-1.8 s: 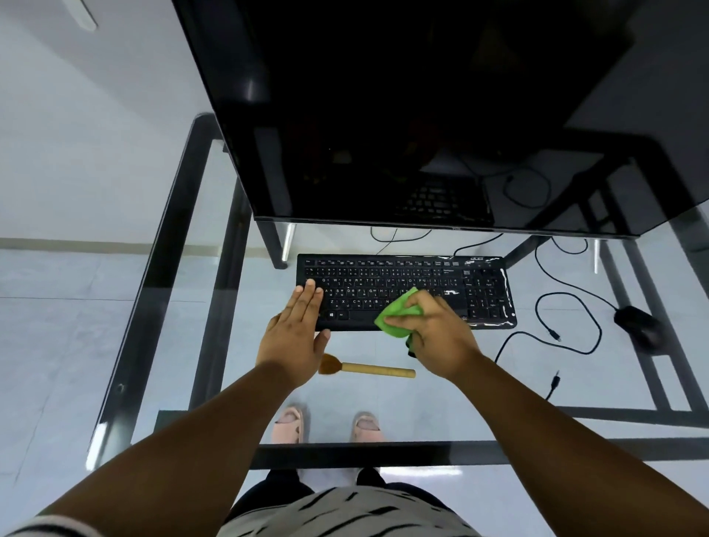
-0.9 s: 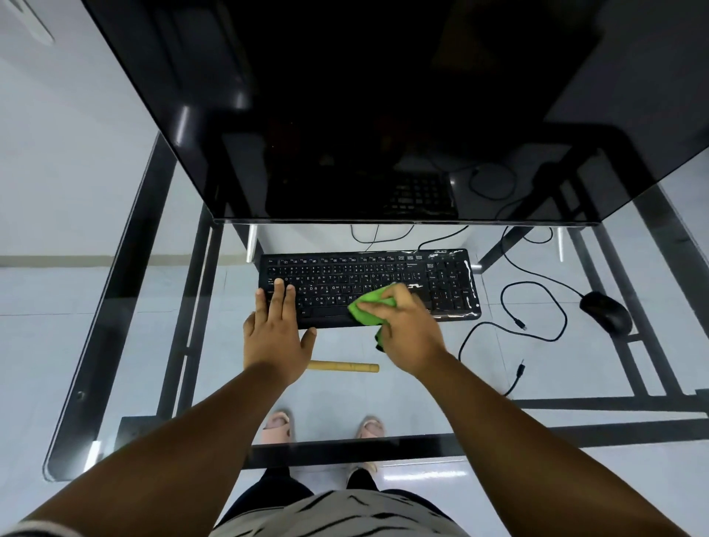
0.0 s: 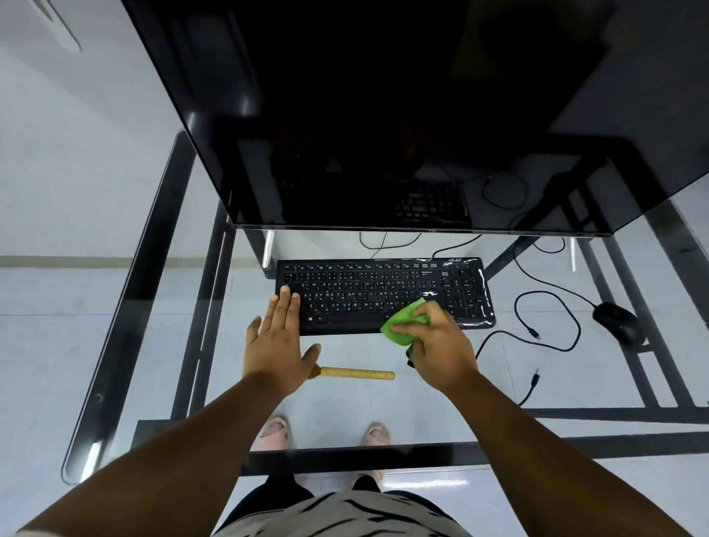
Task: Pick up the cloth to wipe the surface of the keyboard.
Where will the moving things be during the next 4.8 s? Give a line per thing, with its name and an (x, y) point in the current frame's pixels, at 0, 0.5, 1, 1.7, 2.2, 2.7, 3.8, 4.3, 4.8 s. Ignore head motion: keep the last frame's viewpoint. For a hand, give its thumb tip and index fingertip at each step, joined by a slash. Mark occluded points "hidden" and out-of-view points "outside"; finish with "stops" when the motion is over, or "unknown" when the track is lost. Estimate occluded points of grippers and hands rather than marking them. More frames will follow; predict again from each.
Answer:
green cleaning cloth: (403, 323) (429, 305) (449, 302) (406, 265) (384, 259) (379, 260) (359, 268) (468, 270) (468, 265)
left hand: (317, 339)/(290, 291) (355, 325)/(345, 278) (360, 325)/(343, 281) (352, 329)/(318, 256) (343, 329)/(310, 252) (329, 328)/(297, 251) (317, 318)/(284, 252) (398, 320)/(367, 252) (412, 324)/(380, 251)
right hand: (421, 343)/(394, 328) (431, 319)/(424, 297) (451, 312)/(442, 293) (416, 270)/(399, 254) (392, 262)/(380, 251) (390, 268)/(372, 250) (373, 276)/(351, 259) (469, 271)/(468, 255) (474, 271)/(462, 256)

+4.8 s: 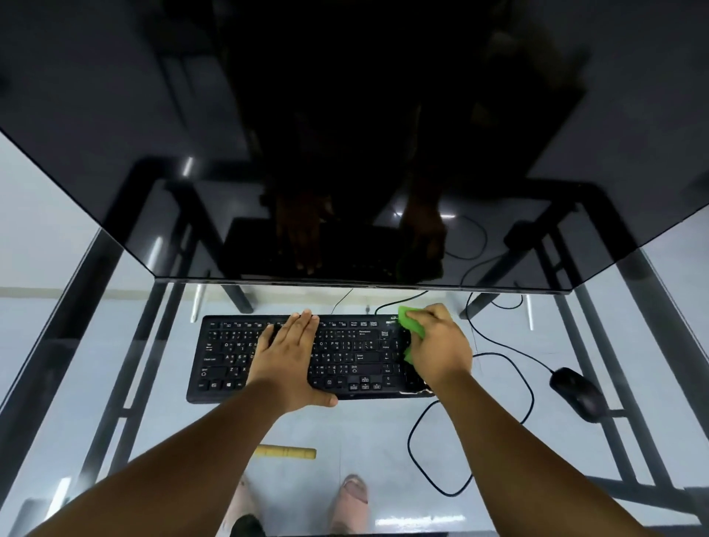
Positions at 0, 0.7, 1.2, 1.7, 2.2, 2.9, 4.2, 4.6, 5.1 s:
green cleaning cloth: (410, 326) (404, 328) (405, 328) (416, 328) (426, 327) (429, 339) (449, 398) (446, 415) (435, 410)
left hand: (340, 394)/(313, 310) (337, 399)/(317, 309) (333, 401)/(314, 310) (333, 400)/(314, 309) (333, 397)/(314, 308) (333, 400)/(319, 310) (332, 393)/(309, 333) (328, 401)/(306, 341) (315, 408)/(293, 347)
right hand: (416, 332)/(404, 315) (418, 342)/(401, 321) (419, 339)/(404, 321) (429, 336)/(413, 319) (435, 331)/(418, 314) (440, 351)/(423, 327) (456, 408)/(438, 379) (450, 421)/(434, 393) (444, 427)/(426, 400)

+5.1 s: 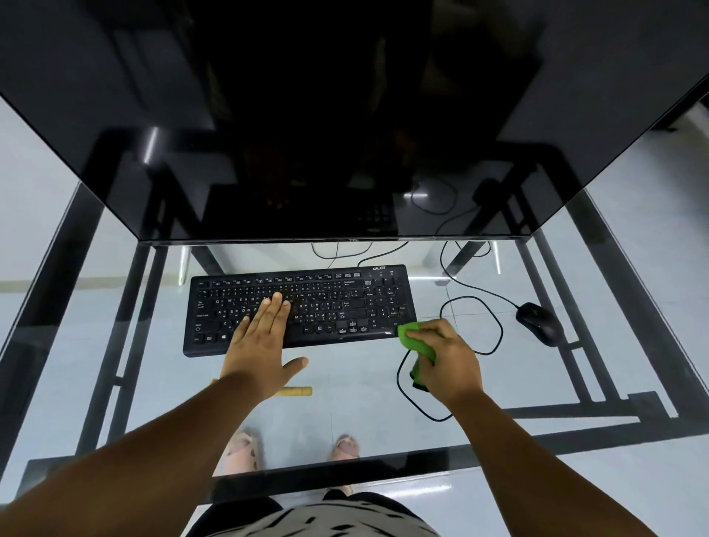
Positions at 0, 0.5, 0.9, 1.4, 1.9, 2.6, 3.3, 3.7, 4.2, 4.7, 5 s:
green cleaning cloth: (415, 344) (406, 342) (379, 339) (363, 346) (375, 351) (335, 302) (333, 325) (332, 323) (317, 323) (318, 279) (300, 283)
left hand: (307, 351)/(281, 297) (300, 354)/(271, 299) (289, 360)/(256, 302) (282, 362)/(255, 303) (268, 341)/(267, 314) (330, 314)/(309, 281) (314, 317)/(311, 302) (316, 310)/(307, 311) (269, 312)/(253, 277) (275, 341)/(238, 276) (255, 350)/(213, 274)
right hand: (424, 358)/(407, 336) (413, 350)/(395, 331) (386, 353)/(368, 336) (359, 364)/(355, 319) (382, 355)/(391, 352) (348, 302)/(354, 289) (341, 314)/(340, 297) (341, 307)/(348, 303) (313, 340)/(307, 294) (315, 292)/(328, 260) (304, 298)/(301, 262)

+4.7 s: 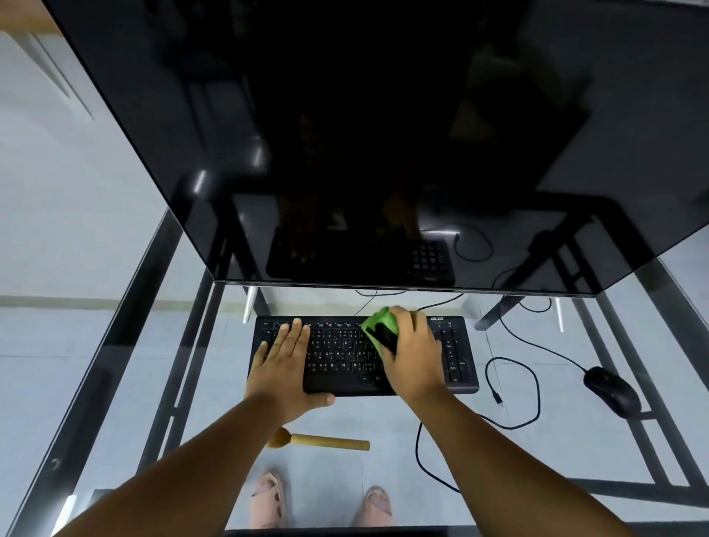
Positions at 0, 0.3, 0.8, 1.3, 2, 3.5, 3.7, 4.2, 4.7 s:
green cleaning cloth: (380, 329) (361, 330) (320, 320) (303, 318) (325, 315) (447, 328) (430, 322) (450, 327) (464, 335)
left hand: (335, 389)/(303, 320) (314, 396)/(279, 316) (293, 393)/(269, 312) (290, 394)/(251, 312) (276, 392)/(250, 313) (372, 394)/(346, 309) stops
right hand: (377, 341)/(390, 310) (364, 346)/(363, 309) (328, 331)/(320, 306) (313, 330)/(304, 303) (333, 324)/(330, 303) (460, 348)/(452, 322) (443, 340)/(435, 316) (465, 349)/(448, 321) (484, 356)/(460, 328)

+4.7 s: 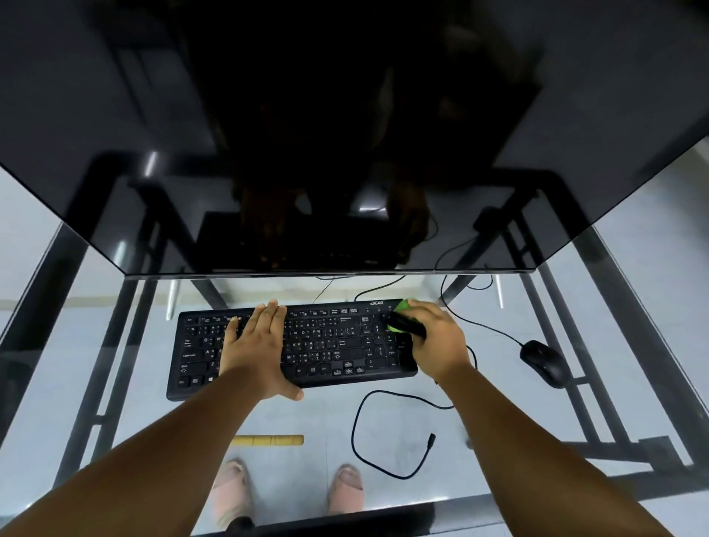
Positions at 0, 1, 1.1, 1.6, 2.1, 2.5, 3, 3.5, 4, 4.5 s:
green cleaning cloth: (404, 319) (417, 370) (406, 364) (372, 370) (316, 382) (254, 382) (301, 377) (319, 354) (332, 326) (317, 326)
left hand: (304, 390)/(279, 301) (305, 393)/(281, 303) (305, 391)/(282, 302) (254, 376)/(216, 327) (186, 380)/(179, 338) (170, 388)/(165, 346) (169, 388)/(164, 347) (175, 386)/(177, 350) (270, 361)/(279, 368) (283, 315)/(292, 313)
right hand: (424, 338)/(400, 312) (440, 400)/(406, 381) (428, 392)/(393, 373) (399, 394)/(359, 383) (341, 401)/(302, 398) (282, 396)/(236, 391) (325, 396)/(280, 386) (322, 344)/(329, 329) (348, 329)/(345, 312) (344, 340)/(343, 326)

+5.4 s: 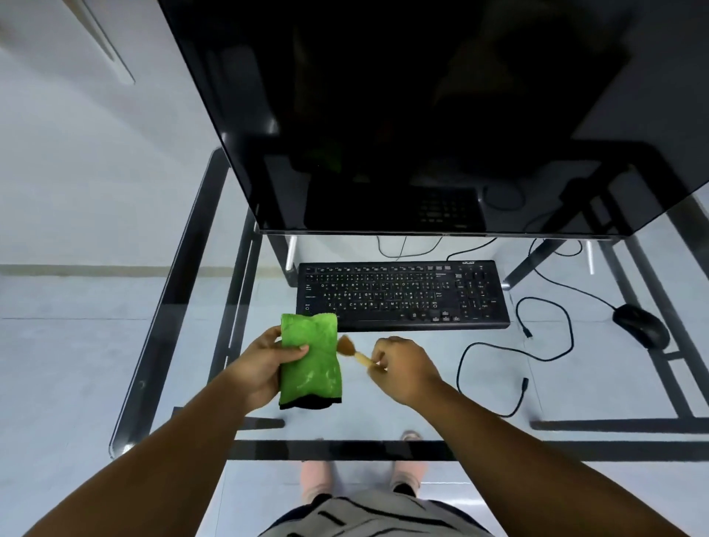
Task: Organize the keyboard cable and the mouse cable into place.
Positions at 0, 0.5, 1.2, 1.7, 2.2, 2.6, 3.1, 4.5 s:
green cleaning cloth: (310, 360) (334, 382) (329, 374) stops
black keyboard: (401, 296) (401, 296) (401, 296) (398, 296) (401, 274) (400, 262) (399, 258) (408, 260)
wooden-handled brush: (370, 363) (384, 378) (376, 382) stops
left hand: (310, 352)/(308, 333) (332, 376)/(323, 350) (334, 334)/(305, 297) (355, 330)/(326, 284) (348, 302)/(329, 263) (352, 286)/(336, 251) (352, 281)/(335, 247) (491, 279)/(472, 247)
right hand: (372, 365)/(374, 362) (377, 377)/(388, 377) (423, 321)/(437, 297) (447, 340)/(460, 280) (446, 312)/(459, 260) (444, 295)/(458, 249) (443, 288)/(457, 244) (625, 332)/(643, 314)

